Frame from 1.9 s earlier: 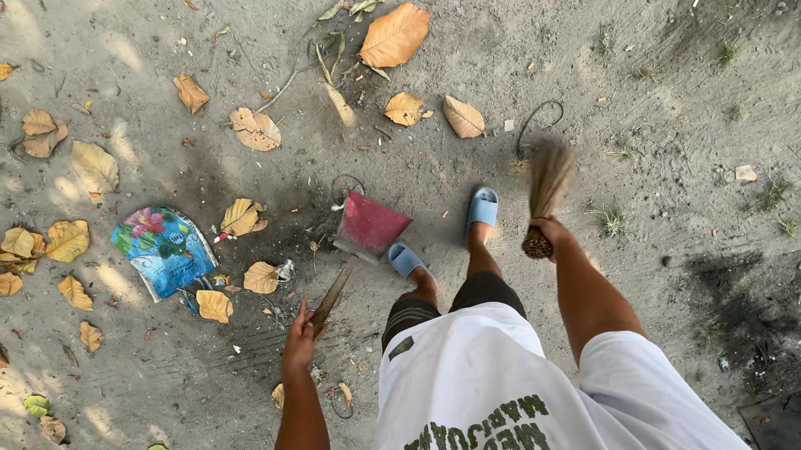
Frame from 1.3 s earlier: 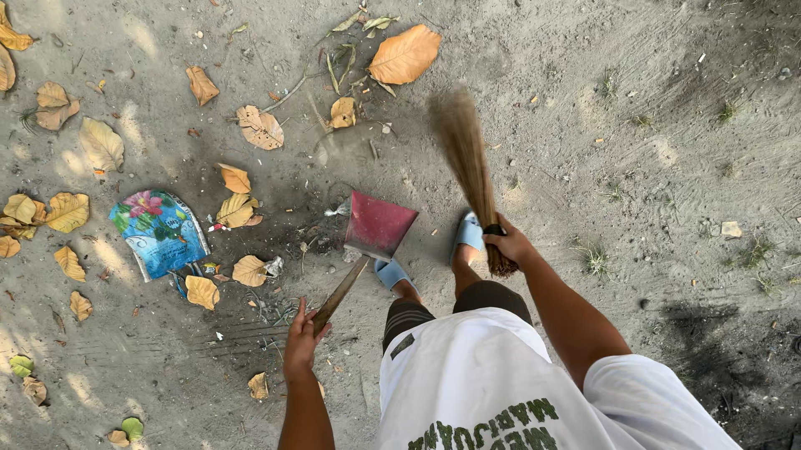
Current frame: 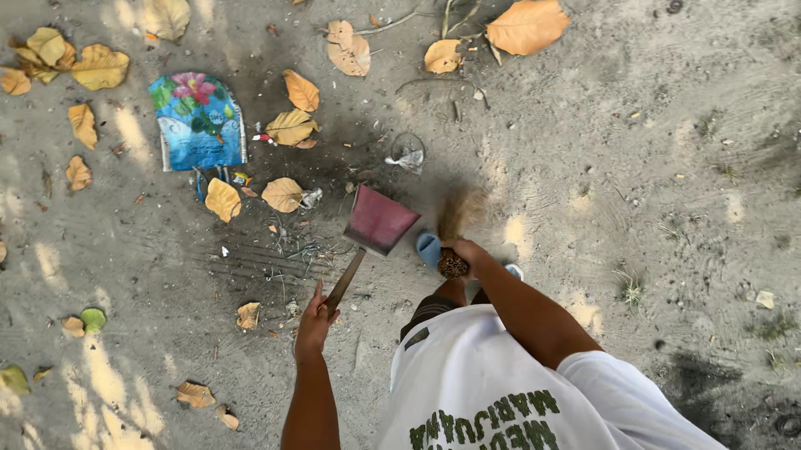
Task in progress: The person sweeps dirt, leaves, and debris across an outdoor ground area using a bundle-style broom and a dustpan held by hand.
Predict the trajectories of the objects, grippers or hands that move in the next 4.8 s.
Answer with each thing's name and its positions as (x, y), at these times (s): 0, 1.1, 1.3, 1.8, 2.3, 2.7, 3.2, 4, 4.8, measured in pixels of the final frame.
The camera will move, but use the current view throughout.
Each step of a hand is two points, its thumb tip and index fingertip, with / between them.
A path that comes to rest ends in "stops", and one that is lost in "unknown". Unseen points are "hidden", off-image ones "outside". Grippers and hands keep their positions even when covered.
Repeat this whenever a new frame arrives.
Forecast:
bundled stick broom: (458, 231) (543, 94) (568, 110) (438, 83) (599, 32) (459, 32) outside outside outside
red dustpan with wooden handle: (376, 229) (402, 187) (418, 165) (417, 155) (384, 127) (413, 87) (493, 20) outside outside
large orange leaf: (527, 26) (527, 26) (527, 26) (527, 26) (527, 26) (364, 24) (341, 59) stops
small yellow leaf: (443, 56) (443, 56) (443, 56) (443, 56) (443, 56) (358, 78) (333, 116) stops
pale speckled leaf: (348, 49) (348, 49) (348, 49) (348, 49) (348, 49) (329, 35) (324, 26) stops
clear plastic scrap: (407, 157) (351, 127) (349, 151) stops
left hand: (323, 304)/(319, 283) (352, 282)/(342, 263) (362, 267)/(350, 247) (358, 236)/(349, 219) (354, 206)/(349, 186) (367, 171)/(357, 153) (422, 89)/(414, 76) (460, 0)/outside outside
right hand: (441, 242)/(443, 247) (528, 149)/(545, 132) (538, 134)/(552, 135) (463, 121)/(463, 101) (569, 60)/(585, 61) (492, 63)/(486, 54) outside outside/(754, 8) outside

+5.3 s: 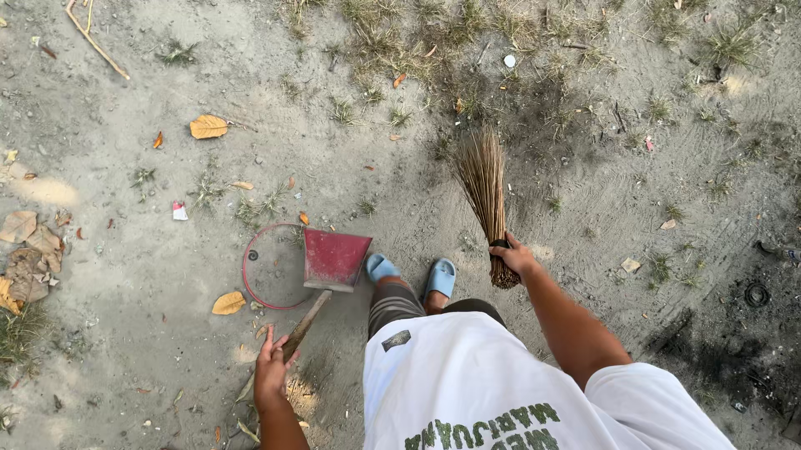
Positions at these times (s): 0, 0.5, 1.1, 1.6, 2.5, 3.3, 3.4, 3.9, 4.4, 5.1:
bundled stick broom: (489, 209) (496, 146) (404, 129) (425, 92) (385, 143) (285, 267) (290, 247) (275, 295) (316, 310) (271, 210)
red dustpan with wooden handle: (332, 266) (369, 190) (366, 186) (363, 199) (378, 197) (331, 324) (325, 338) (325, 361) (327, 359) (298, 357)
red plastic hoop: (283, 266) (283, 266) (283, 266) (283, 266) (283, 266) (255, 281) (254, 288) (255, 300) (253, 315) (253, 315)
left hand: (279, 346)/(271, 324) (317, 255)/(311, 236) (343, 276)/(331, 261) (364, 293)/(347, 282) (382, 298)/(365, 288) (374, 403)/(355, 394) (372, 412)/(354, 403) (380, 439)/(363, 434) (383, 430)/(366, 427) (352, 423)/(338, 422)
right hand: (491, 250)/(508, 232) (497, 182)/(512, 169) (454, 151)/(445, 137) (455, 114)/(449, 98) (447, 156)/(430, 139) (336, 270)/(325, 258) (346, 264)/(329, 241) (328, 293)/(308, 273) (326, 319)/(327, 312) (281, 231)/(287, 223)

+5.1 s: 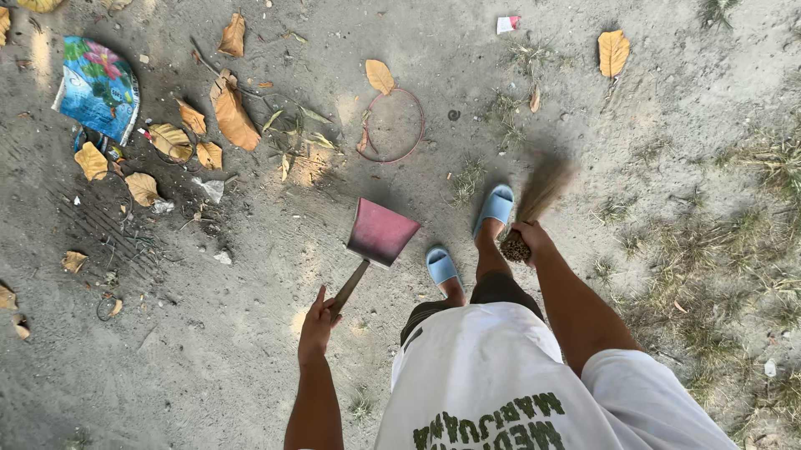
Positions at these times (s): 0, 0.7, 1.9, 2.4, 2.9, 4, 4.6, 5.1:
bundled stick broom: (536, 206) (627, 151) (595, 46) outside outside outside outside outside
red dustpan with wooden handle: (378, 238) (418, 172) (442, 68) (485, 19) outside outside outside outside
ribbed yellow-orange leaf: (613, 53) (613, 53) hidden outside outside stops
small red and white wrapper: (507, 24) (507, 24) (507, 24) (315, 20) (301, 47) stops
left hand: (327, 310)/(324, 289) (350, 250)/(347, 227) (370, 129)/(369, 110) (404, 86)/(399, 68) (422, 47)/(419, 30) outside outside outside
right hand: (511, 220)/(518, 220) (586, 186)/(607, 179) (579, 84)/(595, 80) (636, 35)/(657, 20) outside outside outside outside

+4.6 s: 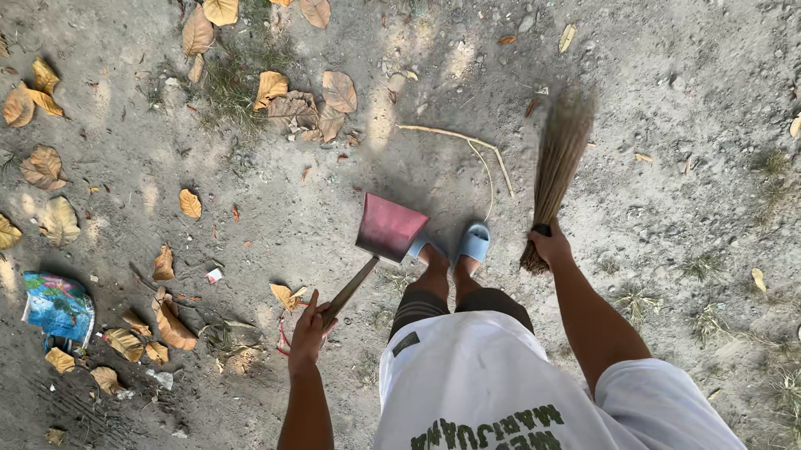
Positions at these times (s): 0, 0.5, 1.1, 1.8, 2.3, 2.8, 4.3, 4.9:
bundled stick broom: (553, 179) (361, 193) (594, 149) (615, 62) (458, 72) (401, 84) (276, 83) (245, 94)
red dustpan with wooden handle: (387, 234) (353, 247) (356, 212) (422, 130) (405, 126) (337, 170) (262, 184) (257, 222)
bent pale stick: (466, 139) (275, 96) (302, 114) (302, 114) (302, 114) (302, 114) (302, 114) (221, 178)
round tan leaf: (339, 91) (339, 91) (339, 91) (339, 91) (339, 91) (339, 91) (297, 168) (258, 217)
left hand: (318, 314)/(317, 291) (303, 325)/(302, 303) (311, 285)/(309, 264) (347, 215)/(341, 194) (344, 217)/(338, 198) (321, 255)/(314, 236) (299, 266)/(285, 266) (289, 297)/(276, 291)
right hand: (525, 233)/(549, 211) (410, 238)/(406, 208) (550, 175)/(573, 173) (593, 124)/(619, 106) (495, 114)/(496, 88) (400, 112)/(408, 105) (282, 105)/(291, 103) (266, 127)/(267, 115)

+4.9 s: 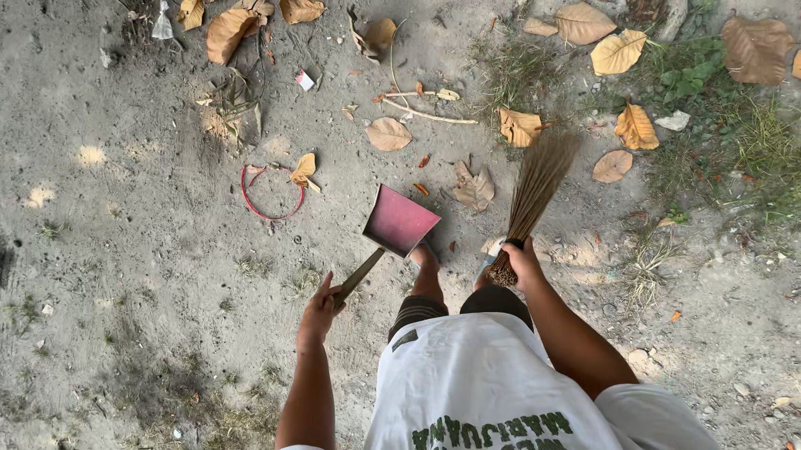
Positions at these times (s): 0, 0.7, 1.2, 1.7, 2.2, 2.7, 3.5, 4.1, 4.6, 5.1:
bundled stick broom: (531, 206) (463, 163) (462, 145) (536, 140) (524, 98) (470, 92) (728, 59) (668, 179) (667, 80) outside
red dustpan with wooden handle: (396, 226) (333, 212) (344, 198) (382, 171) (419, 147) (426, 146) (484, 100) (546, 51) (525, 36) (526, 30)
bent pale stick: (428, 115) (402, 103) (402, 103) (417, 78) (408, 89) stops
round tan leaf: (388, 134) (376, 122) stops
curled orange leaf: (519, 126) (519, 126) (502, 103) (511, 77) (457, 47) stops
ribbed orange leaf: (636, 126) (636, 126) (636, 126) (636, 126) (636, 126) (636, 126) (636, 126) (636, 126) outside outside
oval peach leaf: (612, 165) (612, 165) (612, 165) (612, 165) (612, 165) (612, 165) (612, 165) (612, 165) outside outside
broad pale yellow leaf: (618, 51) (618, 51) (618, 51) (618, 51) (618, 51) (618, 51) (618, 51) (618, 51) (618, 51) outside
broad tan leaf: (584, 22) (584, 22) (584, 22) (584, 22) (584, 22) (584, 22) (584, 22) (584, 22) (584, 22) outside
left hand: (331, 295)/(332, 271) (284, 279)/(288, 256) (280, 265)/(283, 244) (315, 240)/(315, 218) (347, 220)/(344, 199) (354, 213)/(354, 190) (400, 134)/(411, 113) (445, 60)/(462, 42) (444, 46)/(461, 31) (442, 63)/(451, 44)
right hand: (498, 239)/(510, 225) (439, 211)/(450, 199) (452, 194)/(466, 173) (512, 183)/(530, 166) (510, 160)/(527, 135) (494, 170)/(502, 133) (652, 136)/(694, 123) (647, 167)/(645, 183) (608, 126)/(641, 119) (624, 68)/(647, 41)

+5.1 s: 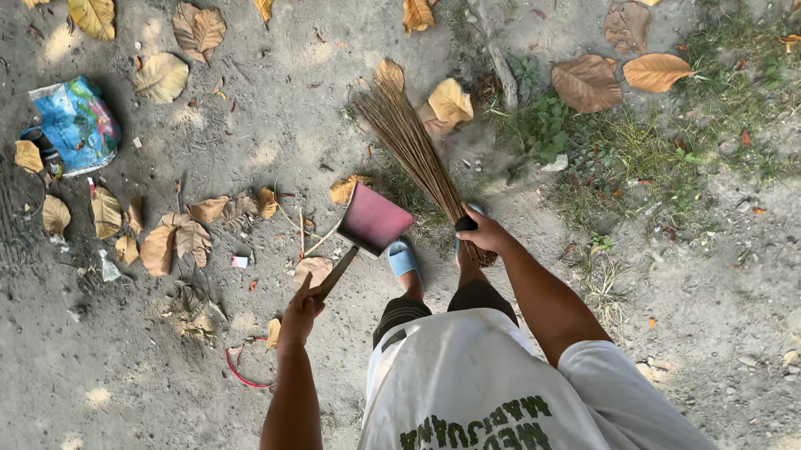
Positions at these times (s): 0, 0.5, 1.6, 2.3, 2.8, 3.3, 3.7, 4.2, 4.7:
bundled stick broom: (428, 171) (469, 174) (416, 119) (462, 97) (448, 83) (433, 75) (448, 89) (460, 86) (405, 127)
red dustpan with wooden handle: (369, 225) (374, 219) (328, 197) (343, 157) (366, 143) (368, 142) (361, 149) (350, 162) (347, 187)
oval peach leaf: (390, 76) (390, 76) (350, 62) (301, 21) stops
broad pale yellow leaf: (451, 100) (459, 88) (370, 53) outside outside outside outside outside hidden
broad tan leaf: (433, 119) (430, 112) hidden (268, 32) (252, 39) stops
left hand: (312, 297)/(313, 273) (327, 311)/(320, 288) (293, 273)/(290, 250) (300, 239)/(298, 217) (320, 225)/(318, 205) (328, 225)/(323, 205) (330, 237)/(322, 217) (329, 258)/(318, 241) (341, 291)/(326, 277)
right hand: (453, 235)/(463, 197) (464, 204)/(467, 192) (416, 179)/(429, 152) (443, 144)/(460, 123) (461, 145)/(474, 114) (460, 135)/(467, 104) (447, 126)/(457, 110) (444, 119)/(460, 118) (431, 123)/(434, 138)

